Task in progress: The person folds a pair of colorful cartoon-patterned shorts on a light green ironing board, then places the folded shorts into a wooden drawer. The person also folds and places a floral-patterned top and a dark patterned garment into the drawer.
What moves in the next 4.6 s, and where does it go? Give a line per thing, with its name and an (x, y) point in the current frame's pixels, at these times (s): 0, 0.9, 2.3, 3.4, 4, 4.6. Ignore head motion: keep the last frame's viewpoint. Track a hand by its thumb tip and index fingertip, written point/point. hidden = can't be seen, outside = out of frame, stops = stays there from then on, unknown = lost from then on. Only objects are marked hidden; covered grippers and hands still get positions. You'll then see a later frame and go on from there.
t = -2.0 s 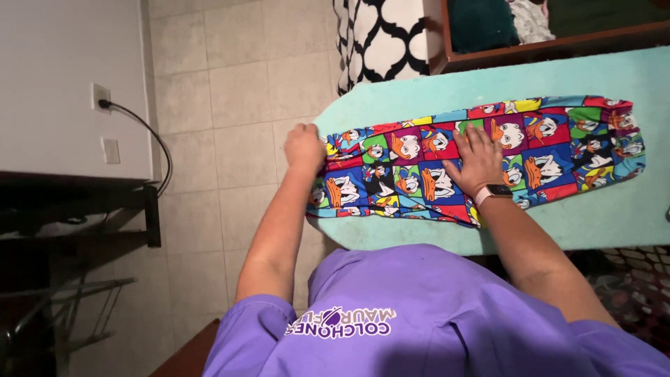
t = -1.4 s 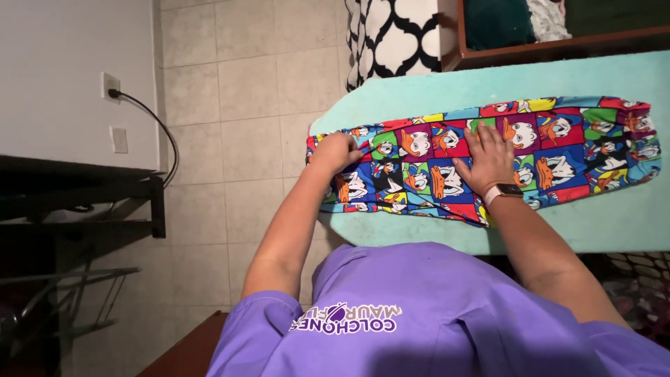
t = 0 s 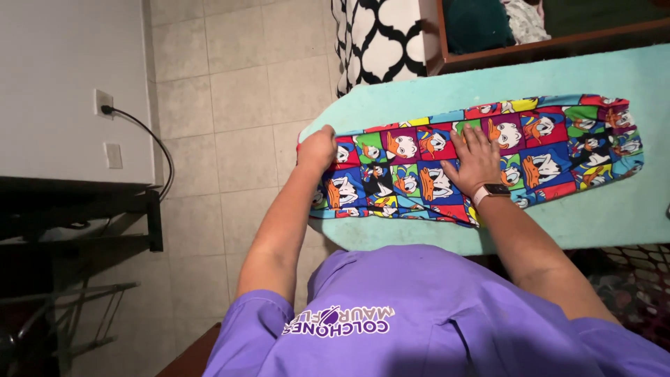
left hand: (333, 137)/(331, 138) (372, 130)/(365, 131) (391, 206)/(389, 200) (389, 174)/(394, 173) (354, 197)/(352, 202) (419, 184)/(429, 167)
right hand: (441, 161)/(451, 130) (439, 161)/(450, 130) (411, 185)/(418, 179) (422, 191)/(427, 187) (405, 225)/(391, 192) (441, 219)/(448, 212)

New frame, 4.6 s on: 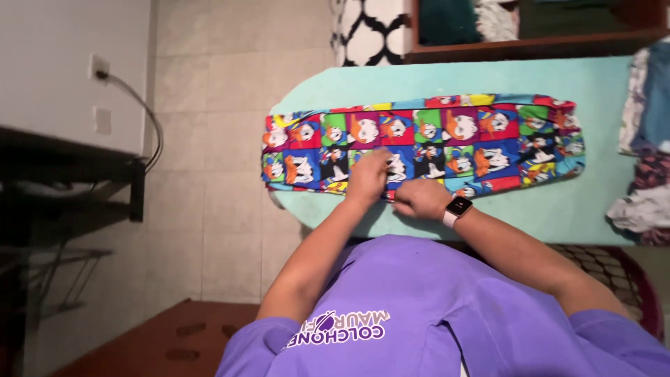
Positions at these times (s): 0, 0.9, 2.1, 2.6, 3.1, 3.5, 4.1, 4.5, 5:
left hand: (378, 169)/(388, 153) (461, 176)/(462, 147) (481, 153)/(479, 119) (460, 132)/(458, 106) (429, 128)/(434, 101) (411, 122)/(407, 101) (368, 114)/(364, 106) (384, 119)/(386, 118) (416, 133)/(400, 102)
right hand: (395, 205)/(403, 199) (488, 176)/(497, 169) (494, 126)/(518, 101) (463, 126)/(476, 100) (428, 133)/(433, 103) (440, 122)/(449, 95) (464, 102)/(473, 100) (437, 114)/(443, 127) (430, 113)/(443, 84)

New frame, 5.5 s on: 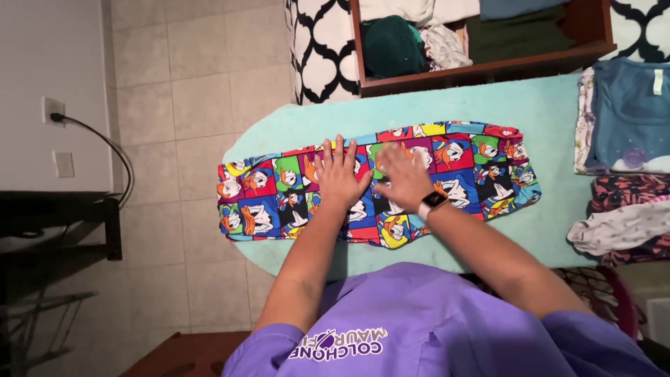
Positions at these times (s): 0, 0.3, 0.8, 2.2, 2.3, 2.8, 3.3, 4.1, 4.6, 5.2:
colorful Donald Duck print pants: (379, 185) (379, 185) (379, 185) (384, 188) (385, 189) (383, 192) (353, 194) (381, 205) (390, 198) (393, 189)
left hand: (372, 173)/(354, 142) (372, 173)/(354, 142) (405, 192)/(397, 159) (352, 238)/(347, 223) (328, 234)/(308, 225) (259, 208)/(261, 205) (178, 202)/(188, 196) (349, 230)/(361, 218) (377, 229)/(360, 181) (406, 224)/(394, 198)
right hand: (370, 187)/(376, 151) (415, 146)/(430, 117) (403, 186)/(414, 150) (364, 250)/(364, 227) (357, 242)/(351, 221) (334, 234)/(329, 226) (331, 235)/(331, 228) (393, 175)/(353, 179) (422, 178)/(383, 178) (413, 194)/(408, 197)

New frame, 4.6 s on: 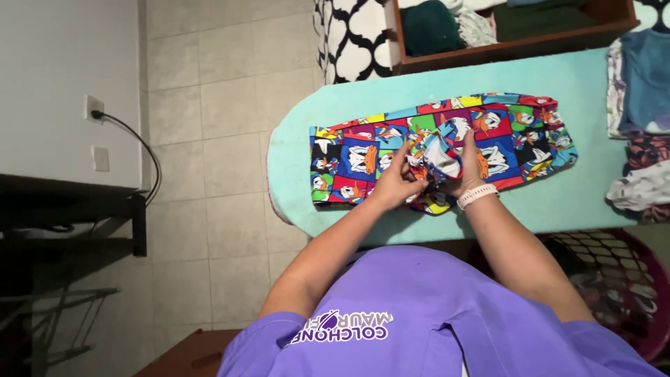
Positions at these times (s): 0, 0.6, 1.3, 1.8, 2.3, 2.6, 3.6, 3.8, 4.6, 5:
colorful Donald Duck print pants: (438, 153) (436, 150) (439, 152) (419, 153) stops
left hand: (424, 185)/(405, 144) (450, 183)/(435, 163) (336, 139)/(347, 142) (237, 149)/(215, 140) (338, 150)/(338, 146) (331, 141)/(330, 124) (354, 200)/(351, 194) (354, 159)/(355, 155) (342, 136)/(337, 138) (336, 125)/(331, 130)
right hand: (471, 129)/(429, 137) (456, 154)/(450, 159) (467, 148)/(464, 145) (460, 151)/(473, 139) (478, 146)/(483, 141) (488, 152)/(501, 140) (474, 162)/(484, 160) (473, 162)/(485, 160) (472, 161)/(479, 168) (476, 164)/(486, 175)

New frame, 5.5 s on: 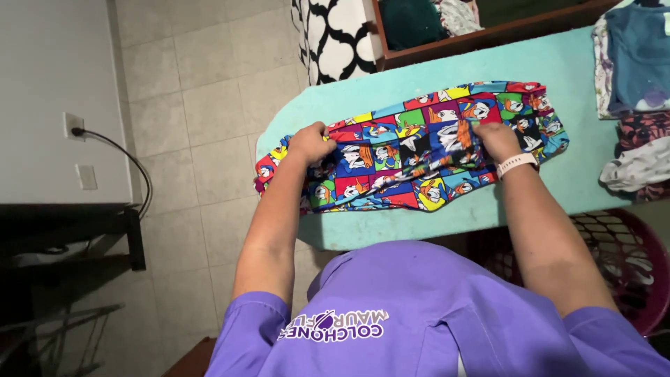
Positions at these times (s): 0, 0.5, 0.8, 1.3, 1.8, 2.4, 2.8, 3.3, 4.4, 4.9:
left hand: (334, 143)/(327, 137) (337, 142)/(328, 141) (328, 134)/(316, 141) (322, 143)/(315, 140) (378, 188)/(376, 185) (373, 194)/(374, 187) (385, 196)/(393, 186) (417, 184)/(408, 192) (369, 189)/(355, 184) (405, 190)/(406, 183)
right hand: (465, 135)/(467, 140) (455, 117)/(459, 117) (454, 120)/(469, 126) (460, 144)/(472, 154) (455, 123)/(468, 120) (452, 137)/(470, 127) (466, 133)/(478, 139) (491, 82)/(492, 85) (500, 139)/(511, 126) (425, 179)/(423, 167)

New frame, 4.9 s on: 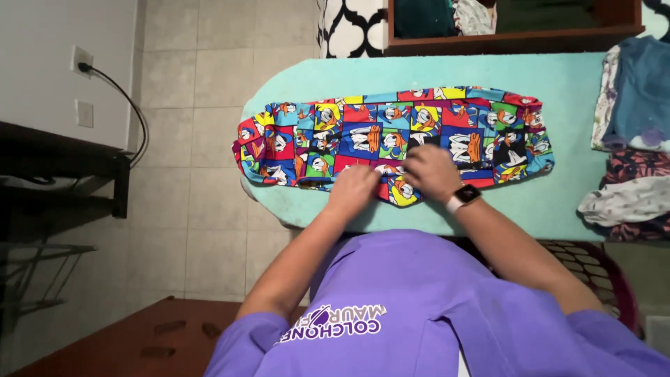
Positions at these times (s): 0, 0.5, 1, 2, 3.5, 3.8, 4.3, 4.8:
left hand: (375, 180)/(378, 174) (354, 176)/(346, 174) (316, 125)/(317, 119) (303, 107)/(305, 104) (308, 118)/(306, 122) (300, 116)/(298, 122) (322, 148)/(328, 132) (345, 166)/(348, 137)
right hand: (398, 174)/(400, 161) (406, 182)/(419, 174) (415, 155)/(424, 126) (301, 191)/(307, 182) (293, 188)/(303, 184) (291, 187)/(304, 174) (337, 185)/(340, 180) (361, 176)/(373, 168)

